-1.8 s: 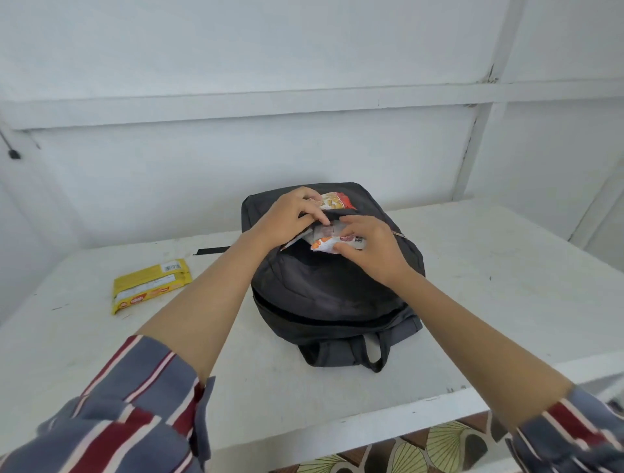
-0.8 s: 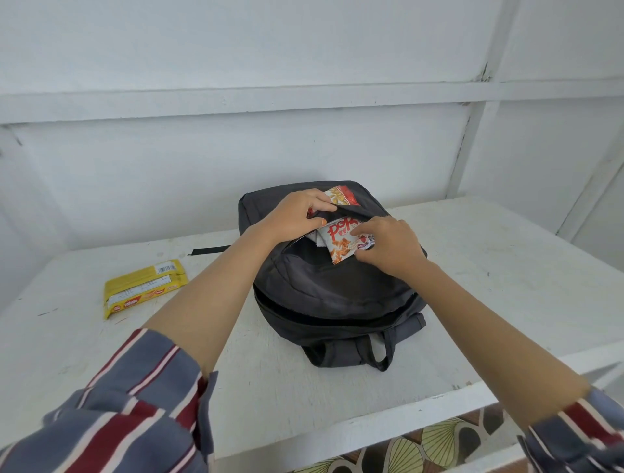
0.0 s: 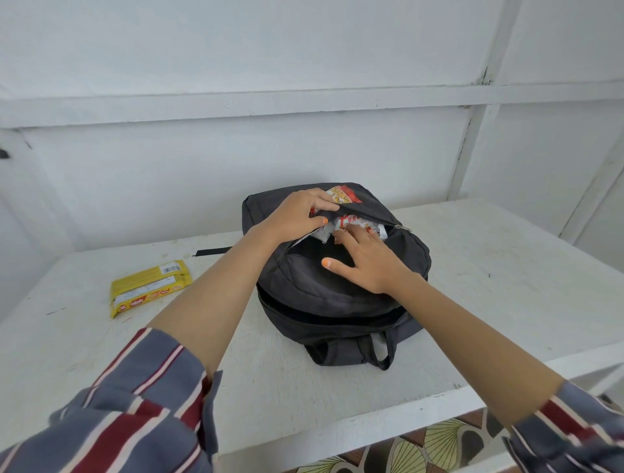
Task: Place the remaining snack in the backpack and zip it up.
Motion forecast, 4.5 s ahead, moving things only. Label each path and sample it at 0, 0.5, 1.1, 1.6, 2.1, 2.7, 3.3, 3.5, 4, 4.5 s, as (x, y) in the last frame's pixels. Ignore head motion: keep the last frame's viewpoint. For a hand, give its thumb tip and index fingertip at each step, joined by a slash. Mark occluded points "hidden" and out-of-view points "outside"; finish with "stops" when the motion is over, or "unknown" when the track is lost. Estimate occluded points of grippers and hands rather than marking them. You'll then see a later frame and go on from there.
white snack packet with red lettering: (357, 227) (348, 226) (346, 220) (369, 232) stops
small red and orange snack packet: (342, 195) (342, 195) (342, 195) (342, 195) (339, 202) (346, 201) (361, 249) (335, 233) (335, 221) (345, 218)
right hand: (324, 260)/(333, 233) (341, 243)/(341, 229) (333, 239)/(340, 222) (363, 205)/(353, 201) (343, 213)/(323, 199) (362, 203)/(346, 192) (369, 239)/(353, 229) (345, 231)/(331, 214) (331, 219)/(332, 211) (330, 252)/(317, 235)

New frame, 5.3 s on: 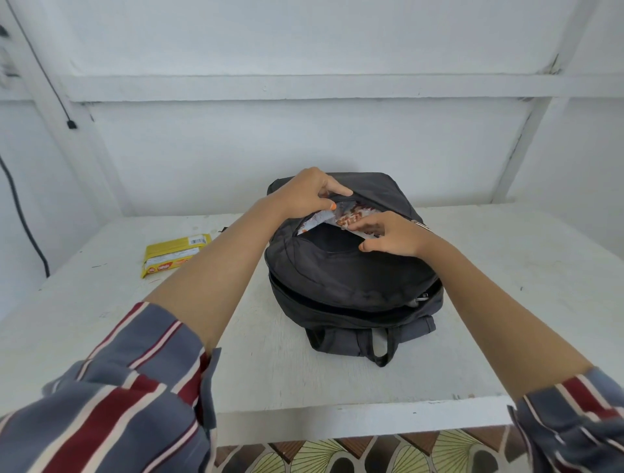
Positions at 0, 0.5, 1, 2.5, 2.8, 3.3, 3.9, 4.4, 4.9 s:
white snack packet with red lettering: (359, 223) (353, 228) (369, 233) stops
yellow snack pack: (174, 255) (174, 255) (174, 255) (175, 247) (181, 228) (223, 220) (348, 264) (355, 237) (352, 237)
left hand: (331, 205)/(348, 190) (330, 216)/(346, 204) (327, 224)/(340, 213) (155, 272)/(157, 243) (158, 256)/(160, 225) (195, 255)/(194, 213) (319, 302)/(316, 251) (328, 260)/(325, 232) (328, 259)/(330, 221)
right hand: (359, 246)/(345, 229) (362, 241)/(347, 227) (355, 232)/(341, 214) (193, 263)/(196, 239) (200, 249)/(203, 222) (247, 245)/(251, 208) (375, 291)/(369, 248) (372, 251)/(374, 222) (369, 248)/(386, 230)

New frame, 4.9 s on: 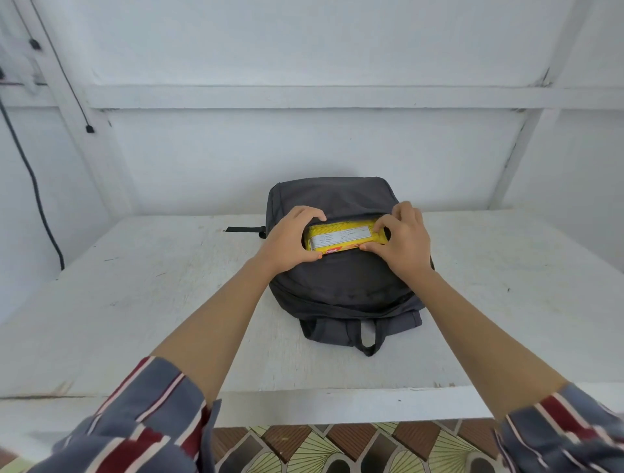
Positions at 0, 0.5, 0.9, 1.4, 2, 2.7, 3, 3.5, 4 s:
dark gray backpack: (349, 260) (347, 259) (348, 263) (348, 261) (347, 261) (346, 260) (346, 259) (334, 260) (331, 261)
yellow snack pack: (344, 235) (350, 225) (350, 224) (349, 221) (349, 223) (353, 223) (357, 222) (321, 229) (321, 229)
left hand: (321, 255)/(324, 220) (320, 229)/(327, 219) (322, 232)/(326, 212) (324, 229)/(327, 207) (325, 236)/(329, 206) (331, 238)/(331, 219) (340, 233)/(333, 217) (407, 237)/(406, 216) (415, 234)/(410, 224)
right hand: (361, 246)/(377, 230) (363, 228)/(363, 217) (369, 229)/(375, 206) (369, 224)/(368, 206) (370, 229)/(368, 208) (374, 229)/(371, 206) (396, 235)/(393, 211) (415, 242)/(408, 227) (418, 232)/(418, 218)

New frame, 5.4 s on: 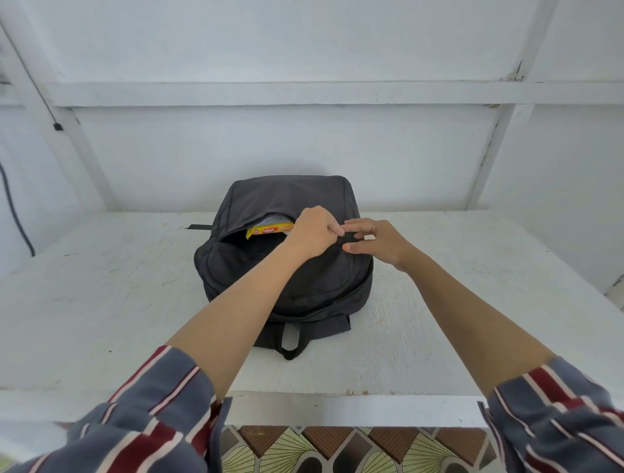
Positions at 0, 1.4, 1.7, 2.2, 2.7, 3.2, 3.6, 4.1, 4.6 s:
left hand: (333, 231)/(340, 230) (199, 238)/(207, 234) (227, 230)/(233, 225) (339, 240)/(347, 230) (341, 242)/(348, 233) (350, 260)/(355, 251) (347, 304)/(347, 290) (339, 292)/(332, 295) (262, 306)/(247, 314)
right hand: (344, 248)/(340, 227) (319, 231)/(314, 229) (360, 223)/(348, 211) (379, 255)/(368, 241) (373, 255)/(366, 247) (378, 277)/(377, 270) (350, 304)/(353, 295) (342, 303)/(335, 279) (345, 293)/(349, 287)

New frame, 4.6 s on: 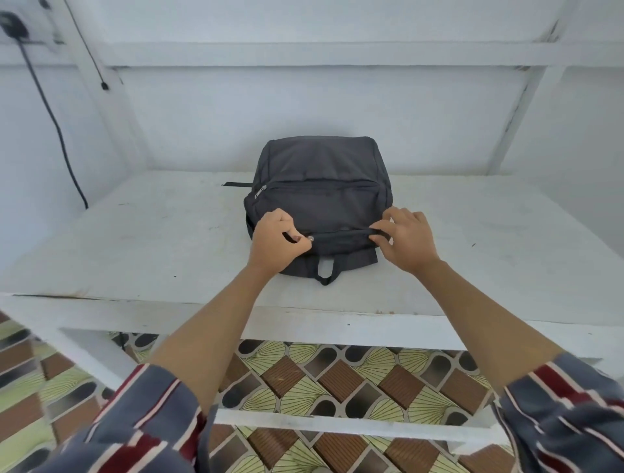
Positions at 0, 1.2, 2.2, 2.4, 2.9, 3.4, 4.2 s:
dark gray backpack: (320, 205) (312, 205) (320, 207) (320, 207) (319, 206) (317, 136) (319, 93)
left hand: (304, 240)/(291, 246) (234, 208)/(231, 210) (235, 225)/(250, 191) (256, 240)/(259, 196) (259, 215)/(266, 206) (247, 109)/(252, 99) (263, 44)/(267, 35)
right hand: (375, 232)/(378, 229) (318, 240)/(332, 242) (394, 195)/(376, 177) (400, 228)/(386, 188) (391, 214)/(379, 204) (402, 116)/(390, 99) (372, 47)/(372, 34)

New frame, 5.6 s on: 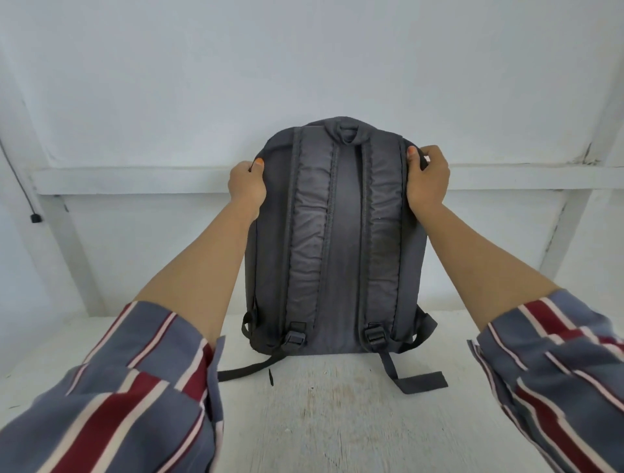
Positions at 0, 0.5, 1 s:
left hand: (255, 160)/(261, 178) (281, 171)/(272, 145) (320, 229)/(311, 190)
right hand: (416, 148)/(412, 161) (415, 170)/(427, 144) (349, 236)/(356, 202)

